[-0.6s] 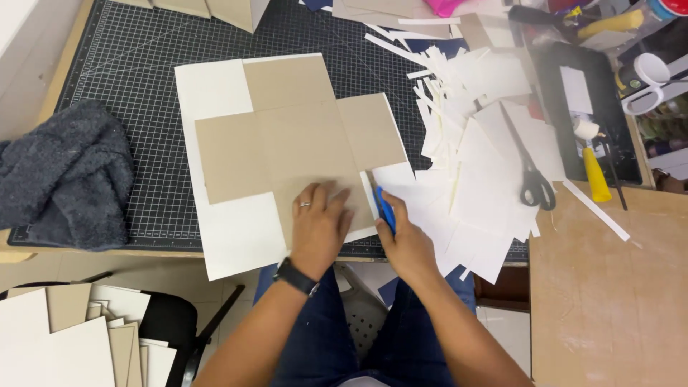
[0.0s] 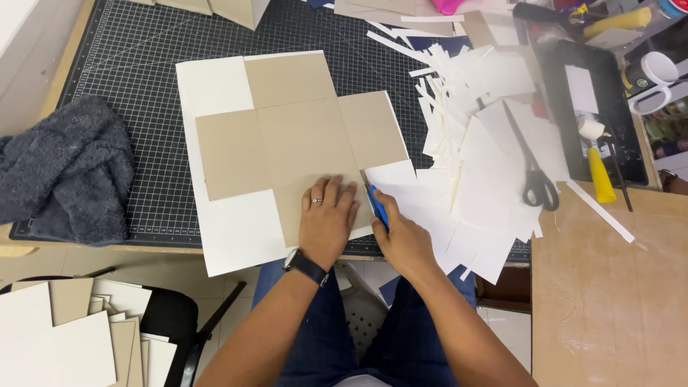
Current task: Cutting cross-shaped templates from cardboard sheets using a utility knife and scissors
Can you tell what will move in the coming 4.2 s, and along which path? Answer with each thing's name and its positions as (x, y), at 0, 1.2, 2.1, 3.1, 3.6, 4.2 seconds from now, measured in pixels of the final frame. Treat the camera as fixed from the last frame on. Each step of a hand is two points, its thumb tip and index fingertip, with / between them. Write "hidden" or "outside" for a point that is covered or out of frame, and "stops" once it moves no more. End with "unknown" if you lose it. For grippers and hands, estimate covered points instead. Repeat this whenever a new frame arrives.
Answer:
blue utility knife: (377, 204) (387, 245) (383, 222) (397, 266) (423, 238) (410, 178)
cross-shaped cardboard template on white sheet: (303, 144) (303, 144) (303, 144) (303, 144) (304, 146) (254, 171)
square white paper offcut: hidden hidden hidden (397, 197) (403, 197) (451, 188)
left hand: (356, 205)/(354, 186) (355, 204)/(351, 188) (356, 204)/(351, 187) (357, 199)/(352, 185) (370, 208)/(370, 195) (345, 171)/(347, 158)
right hand: (375, 222)/(375, 200) (391, 270)/(387, 243) (386, 245)/(382, 221) (401, 292)/(397, 260) (426, 261)/(425, 234) (405, 197)/(412, 164)

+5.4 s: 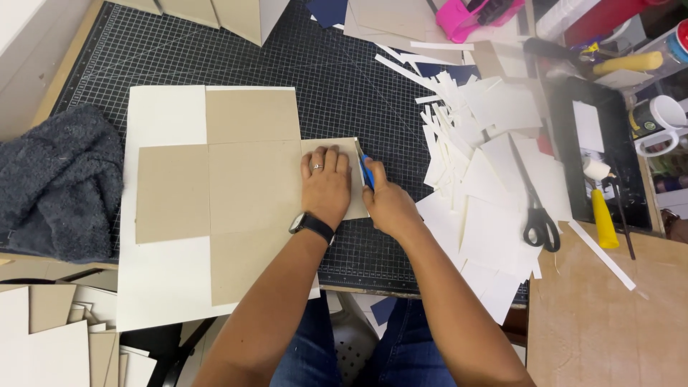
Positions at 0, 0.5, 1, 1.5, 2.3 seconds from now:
blue utility knife: (367, 170) (372, 194) (378, 225) (383, 255) (414, 222)
thin white paper strip: hidden hidden hidden (370, 179) (384, 170)
left hand: (350, 170)/(343, 160) (350, 168)/(344, 160) (350, 168)/(343, 160) (350, 168)/(343, 161) (249, 277)/(236, 255)
right hand: (367, 190)/(365, 169) (371, 214)/(370, 191) (377, 246)/(375, 222) (384, 279)/(383, 252) (409, 244)/(414, 218)

